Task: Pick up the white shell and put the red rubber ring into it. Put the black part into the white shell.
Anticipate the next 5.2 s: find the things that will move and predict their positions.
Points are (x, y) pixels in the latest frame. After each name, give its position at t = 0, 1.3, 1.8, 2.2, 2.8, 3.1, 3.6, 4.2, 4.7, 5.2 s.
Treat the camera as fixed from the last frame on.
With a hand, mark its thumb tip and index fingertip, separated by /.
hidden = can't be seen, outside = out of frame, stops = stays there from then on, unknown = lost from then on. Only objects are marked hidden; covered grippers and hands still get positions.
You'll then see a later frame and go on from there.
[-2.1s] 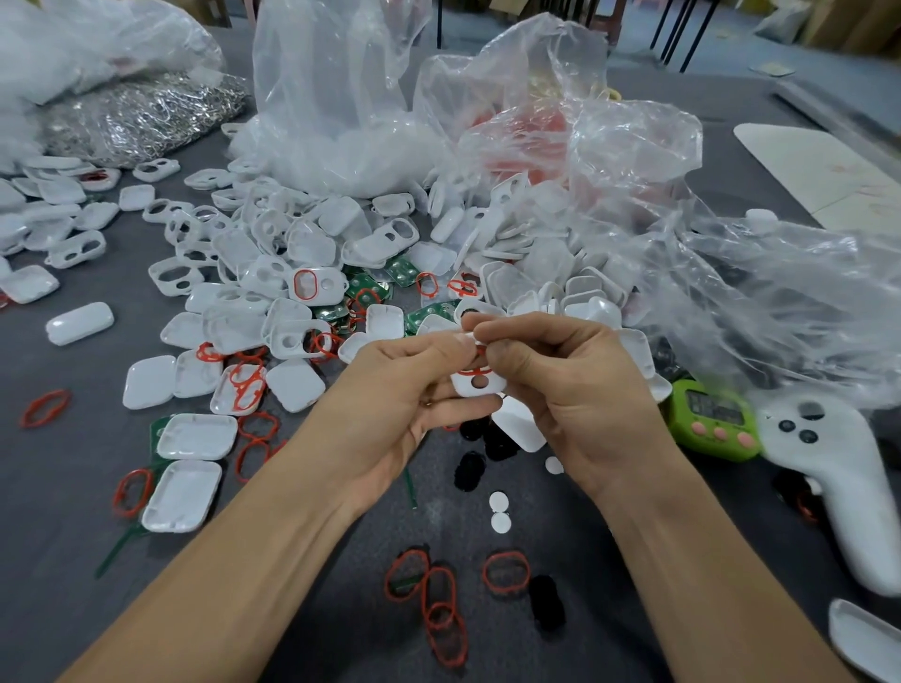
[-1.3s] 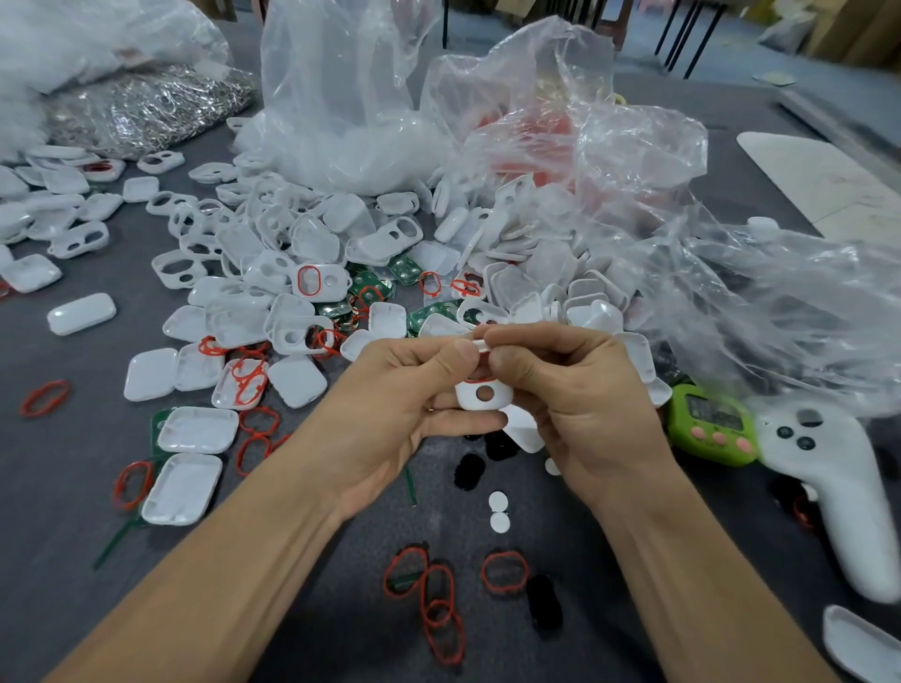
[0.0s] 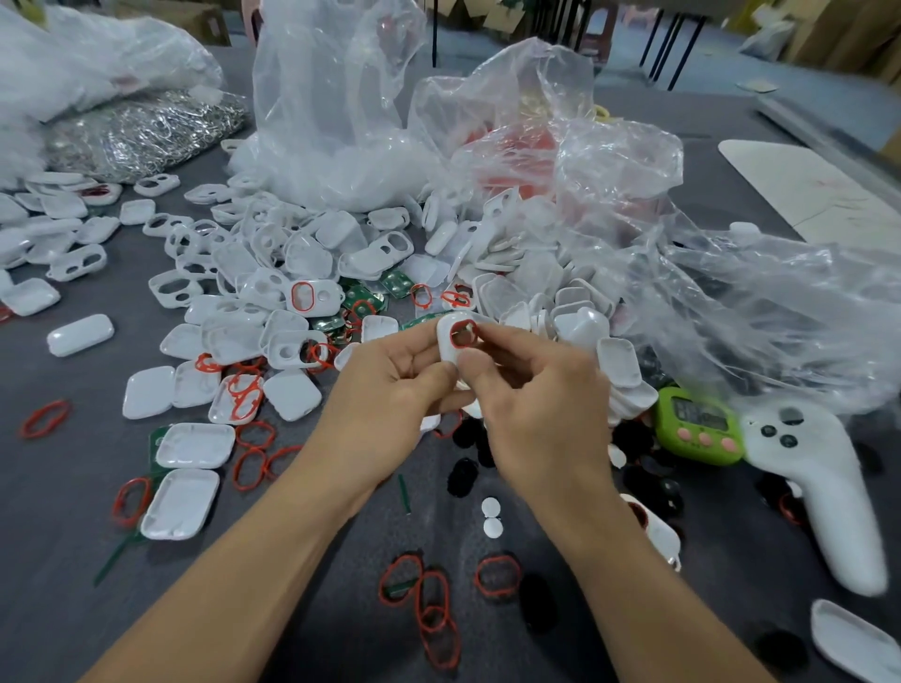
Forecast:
white shell with holes: (456, 345) (355, 319) (393, 322) (420, 345) (431, 345) (440, 361) (448, 357) (449, 364) (474, 387) (472, 376)
red rubber ring: (463, 334) (356, 304) (391, 307) (420, 331) (430, 329) (445, 345) (447, 342) (450, 347) (460, 353) (470, 358)
black oval part: (466, 434) (463, 438) (458, 409) (440, 402) (482, 360) (478, 370) (459, 361) (471, 352) (474, 366) (474, 364)
left hand: (450, 370)/(483, 334) (356, 313)/(388, 310) (381, 320)/(410, 313) (384, 308)/(450, 319) (416, 322)/(455, 317) (432, 335)/(466, 338) (435, 335)/(473, 337) (440, 336)/(473, 336) (461, 377)/(488, 368) (456, 379)/(486, 354)
right hand: (467, 349)/(463, 327) (464, 422)/(445, 421) (474, 412)/(478, 410) (459, 379)/(451, 380) (485, 363)/(480, 355) (487, 373)/(474, 359) (455, 357)/(466, 352) (480, 353)/(479, 348) (482, 360)/(481, 350) (488, 354)/(487, 358)

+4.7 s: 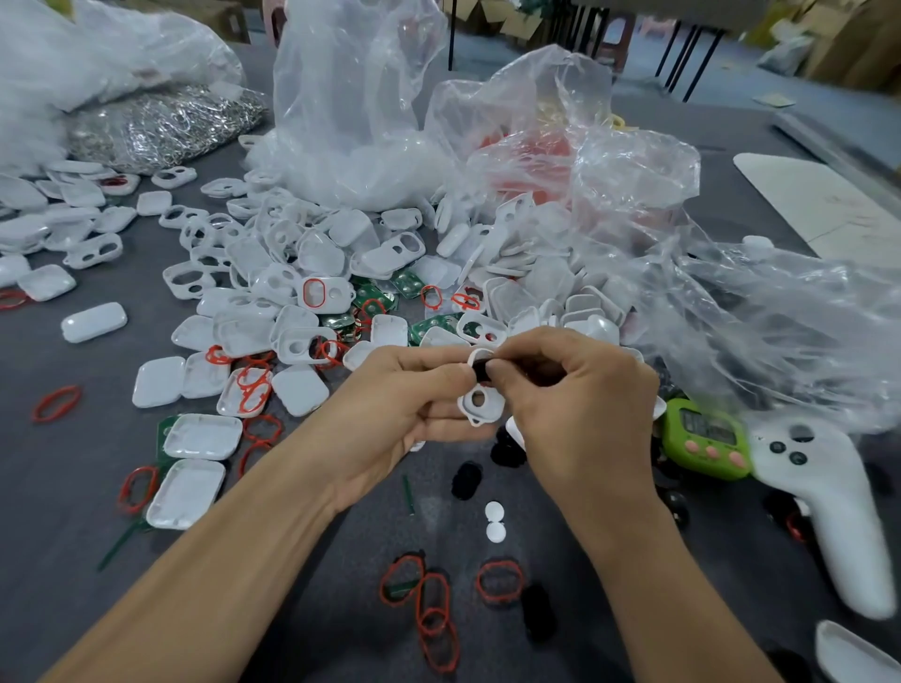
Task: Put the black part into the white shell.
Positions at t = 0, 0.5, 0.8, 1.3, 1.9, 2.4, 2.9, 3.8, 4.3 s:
white shell with holes: (481, 390) (480, 379) (479, 392) (471, 392) (471, 410) (474, 388) (468, 389) (435, 355) (388, 337)
left hand: (469, 379)/(496, 371) (464, 381)/(496, 357) (461, 398)/(494, 366) (462, 392)/(493, 364) (481, 382)/(508, 369) (463, 389)/(491, 358) (460, 373)/(491, 358) (436, 341)/(471, 341) (400, 329)/(411, 321)
right hand: (491, 363)/(491, 353) (497, 357)/(496, 361) (487, 363)/(486, 364) (472, 363)/(503, 365) (477, 383)/(496, 390) (478, 358)/(485, 369) (475, 361)/(481, 370) (462, 361)/(450, 336) (483, 476)/(475, 464)

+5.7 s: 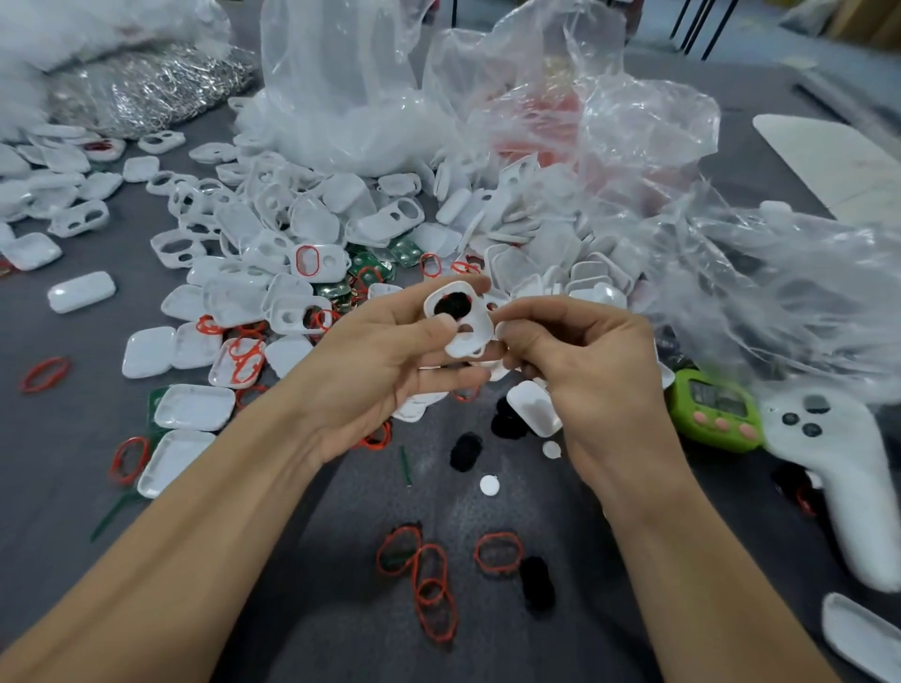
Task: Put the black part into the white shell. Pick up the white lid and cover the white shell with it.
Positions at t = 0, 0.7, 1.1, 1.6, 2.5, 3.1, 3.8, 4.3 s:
white shell with holes: (459, 320) (463, 347) (467, 351) (477, 347) (477, 329) (482, 341) (482, 339) (417, 291)
black oval part: (453, 304) (456, 334) (461, 338) (475, 332) (472, 315) (479, 325) (479, 325) (411, 278)
small white round button: hidden hidden hidden hidden (481, 347) hidden hidden (419, 306)
left hand: (457, 322)/(484, 286) (463, 379)/(488, 321) (464, 371)/(479, 329) (471, 362)/(497, 319) (459, 350)/(499, 305) (469, 359)/(504, 305) (470, 361)/(498, 312) (402, 310)/(437, 268)
right hand: (503, 327)/(497, 317) (481, 348)/(475, 340) (477, 346)/(469, 341) (467, 351)/(466, 344) (500, 319)/(510, 322) (475, 347)/(467, 307) (478, 340)/(475, 308) (497, 278)/(481, 264)

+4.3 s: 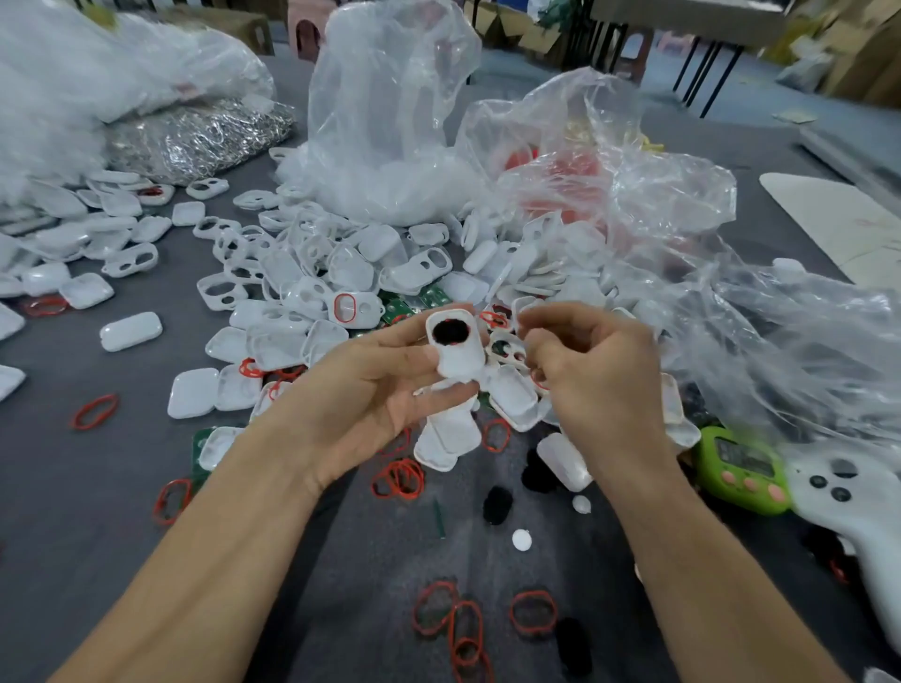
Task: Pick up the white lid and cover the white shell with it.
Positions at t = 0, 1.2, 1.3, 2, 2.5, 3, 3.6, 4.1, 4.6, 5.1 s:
white shell with holes: (456, 344) (447, 344) (451, 347) (458, 348) (465, 357) (473, 367) (493, 393) (486, 373) (485, 368) (422, 321)
black oval part: (450, 331) (441, 332) (446, 336) (454, 337) (461, 344) (469, 354) (492, 378) (484, 359) (484, 354) (415, 308)
small white round button: (459, 359) (449, 358) (455, 361) (462, 361) (468, 372) (477, 382) hidden hidden hidden hidden
translucent white lid: hidden (509, 358) (515, 356) (548, 346) (514, 351) (533, 344) (496, 393) (486, 373) (485, 367) (422, 319)
left hand: (443, 361)/(474, 321) (442, 362)/(464, 319) (446, 363)/(469, 320) (448, 361)/(478, 326) (453, 373)/(490, 328) (462, 382)/(493, 337) (478, 389)/(521, 370) (472, 379)/(512, 348) (471, 378)/(507, 337) (414, 335)/(443, 290)
right hand: (531, 332)/(517, 320) (519, 374)/(519, 312) (519, 378)/(525, 328) (556, 332)/(566, 331) (526, 348)/(542, 318) (550, 331)/(559, 324) (488, 360)/(487, 355) (515, 349)/(521, 338) (493, 370)/(509, 333) (493, 308)/(480, 302)

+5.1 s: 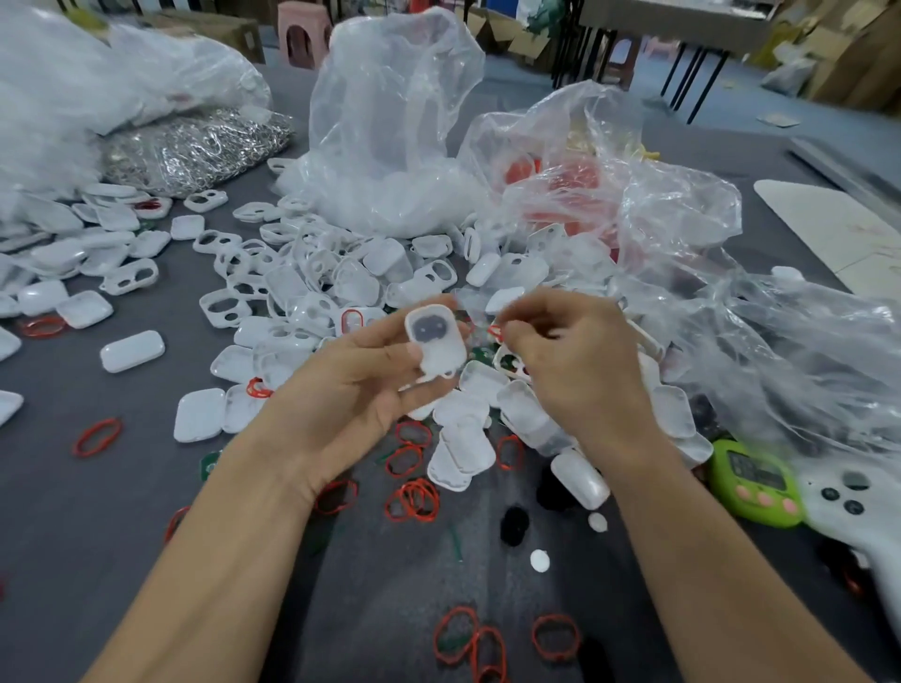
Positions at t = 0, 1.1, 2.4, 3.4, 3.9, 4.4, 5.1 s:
white shell with holes: (436, 341) (487, 374) (451, 356) (480, 385) (480, 391) (461, 372) (456, 367)
black oval part: (429, 328) (483, 360) (447, 345) (477, 372) (475, 379) (458, 359) (451, 354)
translucent white lid: (436, 339) (487, 373) (451, 356) (480, 385) (480, 391) (462, 371) (456, 367)
green circuit board: hidden (547, 371) hidden hidden hidden (550, 456) hidden
left hand: (429, 356)/(457, 310) (472, 383)/(501, 349) (432, 366)/(469, 333) (465, 396)/(497, 362) (466, 399)/(495, 367) (441, 381)/(481, 350) (439, 377)/(475, 346)
right hand: (506, 326)/(493, 320) (555, 379)/(564, 369) (546, 478)/(531, 468) (574, 552)/(539, 531) (579, 558)/(534, 545) (563, 452)/(550, 445) (555, 484)/(501, 453)

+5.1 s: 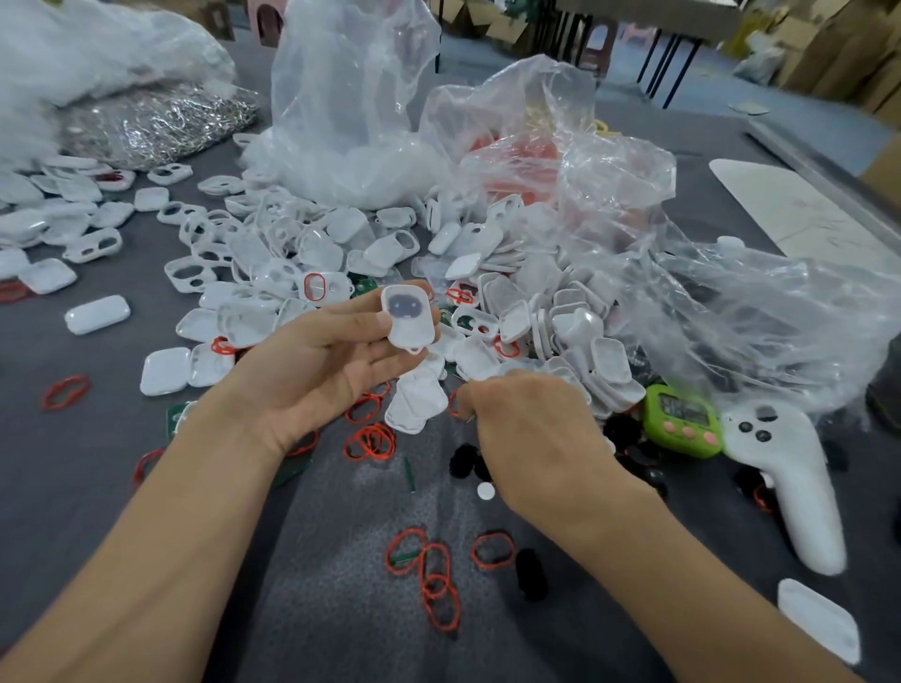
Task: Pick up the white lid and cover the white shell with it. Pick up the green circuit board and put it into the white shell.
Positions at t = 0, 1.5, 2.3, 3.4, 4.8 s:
white shell with holes: (408, 317) (459, 360) (466, 373) stops
translucent white lid: (408, 317) (459, 360) hidden hidden hidden
green circuit board: hidden (478, 336) (472, 363) stops
left hand: (392, 325)/(427, 298) (451, 354)/(485, 333) (455, 372)/(492, 362) (454, 375)/(488, 367) (466, 380)/(491, 360)
right hand: (502, 423)/(454, 399) (489, 333)/(488, 325) (482, 345)/(479, 338) (479, 346)/(473, 341) (475, 335)/(483, 341)

